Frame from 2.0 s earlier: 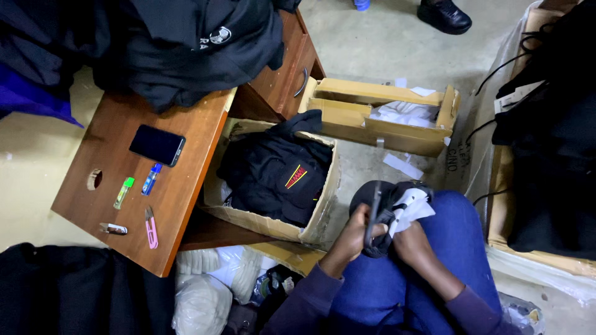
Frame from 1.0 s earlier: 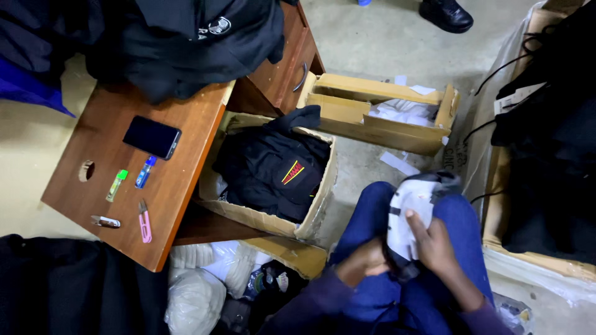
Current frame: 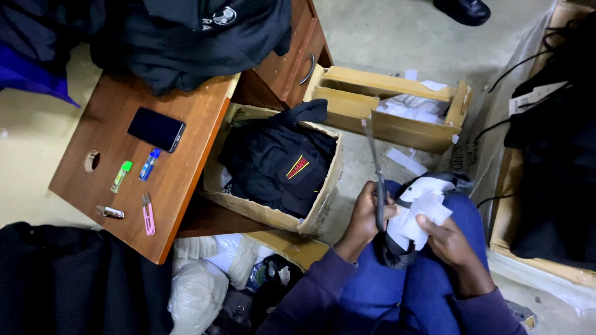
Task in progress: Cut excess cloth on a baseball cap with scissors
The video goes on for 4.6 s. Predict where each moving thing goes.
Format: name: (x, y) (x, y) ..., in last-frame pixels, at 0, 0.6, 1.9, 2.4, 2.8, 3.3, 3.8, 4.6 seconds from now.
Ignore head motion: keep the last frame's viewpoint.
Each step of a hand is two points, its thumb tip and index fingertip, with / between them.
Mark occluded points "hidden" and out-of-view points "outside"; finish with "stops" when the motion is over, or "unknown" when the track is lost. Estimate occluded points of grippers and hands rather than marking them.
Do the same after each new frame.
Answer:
large black-handled scissors: (379, 177) (389, 183) (397, 178) (387, 173) (386, 172) (369, 171) (350, 279) (370, 244)
black embroidered baseball cap: (414, 216) (418, 215) (415, 226) (419, 222) (412, 221) (395, 204) stops
left hand: (399, 211)/(386, 194) (408, 198)/(386, 197) (415, 204)/(394, 192) (416, 191)/(396, 190) (412, 191)/(392, 190) (377, 197)/(364, 193) (337, 318)/(335, 322) (360, 276)/(363, 289)
right hand: (413, 213)/(407, 208) (425, 197)/(416, 203) (420, 199)/(414, 205) (453, 198)/(433, 198) (426, 209)/(423, 208) (412, 188)/(408, 193) (405, 194)/(402, 188) (405, 197)/(406, 190)

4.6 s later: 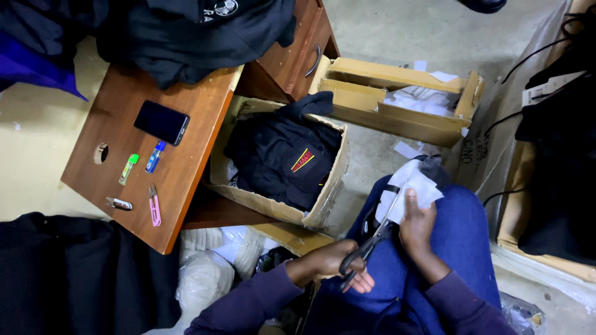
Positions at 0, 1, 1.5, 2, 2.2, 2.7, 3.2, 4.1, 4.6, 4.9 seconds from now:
large black-handled scissors: (374, 237) (373, 229) (376, 220) (370, 224) (367, 226) (374, 163) (250, 202) (336, 172) (314, 159) (296, 153)
black embroidered baseball cap: (402, 194) (398, 197) (395, 194) (392, 193) (391, 192) (386, 190) (251, 229) hidden hidden hidden
black embroidered baseball cap: (300, 165) (300, 165) (300, 165) (300, 165) (300, 165) (300, 165) (300, 165) (300, 165) (288, 160) (276, 154)
white backing cloth scrap: hidden (413, 199) (411, 203) (408, 204) (408, 203) (414, 207) (438, 201) hidden hidden hidden
left hand: (364, 270)/(367, 283) (368, 255)/(368, 262) (363, 252)/(351, 237) (365, 255)/(363, 258) (365, 256)/(366, 266) (378, 193)/(360, 180) (239, 227)/(232, 219) (350, 192)/(350, 186) (314, 177)/(305, 166) (286, 167)/(287, 152)
right hand: (412, 191)/(413, 183) (409, 196)/(410, 187) (404, 194)/(410, 189) (403, 196)/(408, 190) (400, 200)/(406, 192) (405, 197)/(406, 190) (440, 197)/(427, 180) (447, 101)/(433, 110) (444, 93)/(433, 99) (414, 150)/(407, 151)

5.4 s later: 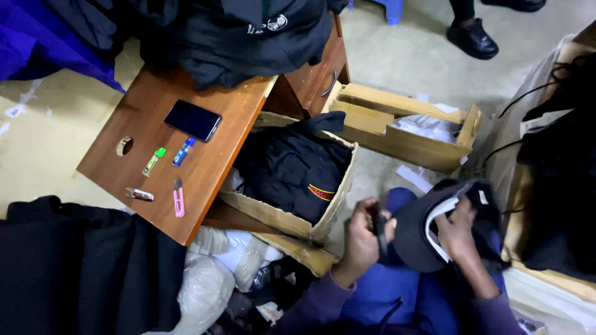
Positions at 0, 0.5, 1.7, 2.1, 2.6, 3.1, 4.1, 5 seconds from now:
large black-handled scissors: (380, 228) (365, 193) (429, 195) (439, 206) (384, 198) (384, 206) (437, 222) (398, 197)
black embroidered baseball cap: (442, 226) (412, 232) (457, 233) (458, 232) (426, 217) (421, 224) (461, 227) (450, 222)
left hand: (395, 221)/(378, 203) (378, 206)/(371, 195) (445, 217)/(423, 193) (444, 246)/(432, 220) (415, 219)/(402, 215) (406, 233)/(404, 225) (458, 260)/(430, 233) (417, 225)/(399, 204)
right hand: (435, 203)/(455, 194) (447, 208)/(413, 210) (506, 206)/(462, 207) (510, 207)/(472, 203) (440, 206)/(447, 196) (450, 259)/(447, 250) (472, 272)/(464, 271) (436, 232)/(438, 242)

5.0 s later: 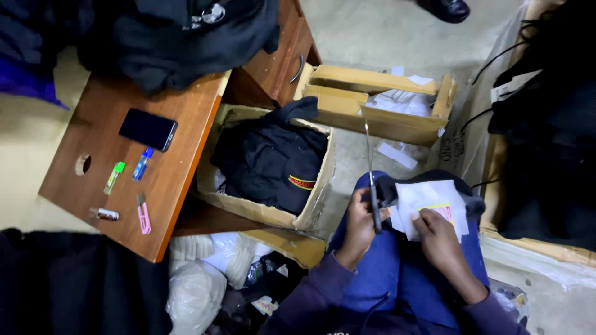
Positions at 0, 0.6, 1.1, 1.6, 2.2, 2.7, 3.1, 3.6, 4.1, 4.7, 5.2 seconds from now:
large black-handled scissors: (372, 184) (369, 174) (376, 176) (384, 178) (374, 173) (379, 171) (362, 229) (376, 260) (398, 240) (399, 231) (392, 228)
left hand: (394, 211)/(375, 191) (389, 198)/(371, 185) (392, 201)/(377, 184) (394, 204)/(402, 194) (388, 208)/(380, 189) (390, 197)/(377, 183) (381, 249)/(371, 257) (369, 291)/(373, 291) (395, 268)/(398, 276) (400, 257)/(403, 259) (386, 255)/(382, 260)
right hand: (413, 216)/(417, 226) (421, 206)/(426, 203) (394, 207)/(404, 219) (376, 208)/(396, 205) (416, 214)/(420, 212) (421, 203)/(415, 200) (418, 205)/(414, 203) (425, 203)/(431, 214) (423, 205)/(421, 205) (419, 207)/(419, 213) (420, 213)/(418, 211)

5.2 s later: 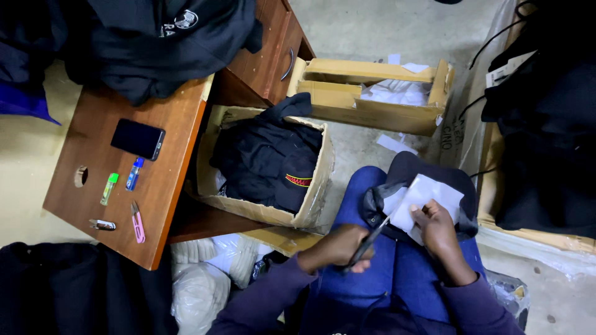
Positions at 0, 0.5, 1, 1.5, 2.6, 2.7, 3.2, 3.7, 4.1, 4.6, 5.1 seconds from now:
large black-handled scissors: (380, 226) (364, 225) (341, 203) (383, 185) (338, 161) (329, 179) (357, 281) (384, 260) stops
black embroidered baseball cap: (421, 197) (420, 197) (392, 192) (410, 212) (407, 198) (403, 197) (410, 199) (418, 198) (419, 199) (418, 199) (405, 192)
left hand: (374, 253)/(370, 259) (334, 237)/(336, 233) (357, 228)/(355, 222) (405, 199)/(405, 187) (360, 179)/(350, 167) (347, 204)/(349, 195) (351, 317)/(349, 332) (388, 281)/(393, 279) (392, 283)/(397, 276) (393, 276)/(385, 290) (374, 269)/(374, 271)
right hand: (411, 208)/(410, 206) (403, 199)/(407, 206) (382, 201)/(383, 194) (416, 207)/(411, 204) (398, 204)/(393, 209) (395, 204)/(390, 209) (404, 213)/(398, 210) (408, 222)/(408, 224) (411, 223)/(410, 223) (415, 230)/(418, 233) (420, 205)/(423, 197)

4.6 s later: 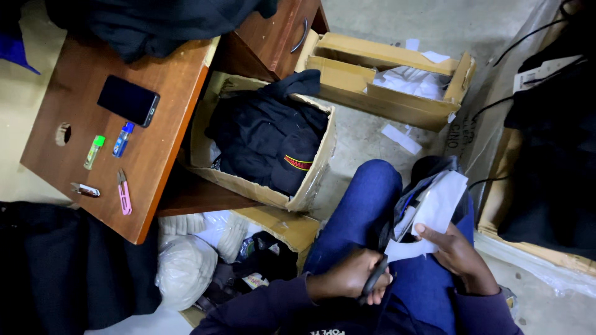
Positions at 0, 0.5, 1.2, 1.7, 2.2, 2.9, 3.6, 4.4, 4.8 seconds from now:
large black-handled scissors: (384, 261) (383, 259) (389, 240) (385, 232) (362, 164) (378, 143) (364, 225) (356, 255) (366, 245)
black embroidered baseball cap: (426, 200) (417, 192) (411, 194) (408, 193) (390, 200) (401, 216) (405, 232) (407, 234) (401, 233)
left hand: (393, 278)/(384, 291) (372, 266)/(371, 268) (383, 269)/(375, 264) (372, 263)/(362, 271) (378, 193)/(365, 168) (391, 172)/(374, 163) (365, 254)/(360, 251) (343, 287)/(342, 293) (367, 265)/(362, 278)
right hand: (420, 231)/(421, 234) (432, 208)/(435, 199) (435, 203)/(428, 210) (433, 204)/(425, 201) (403, 192)/(398, 188) (411, 204)/(407, 197) (401, 209)/(400, 210) (407, 218)/(401, 213) (401, 221)/(397, 211)

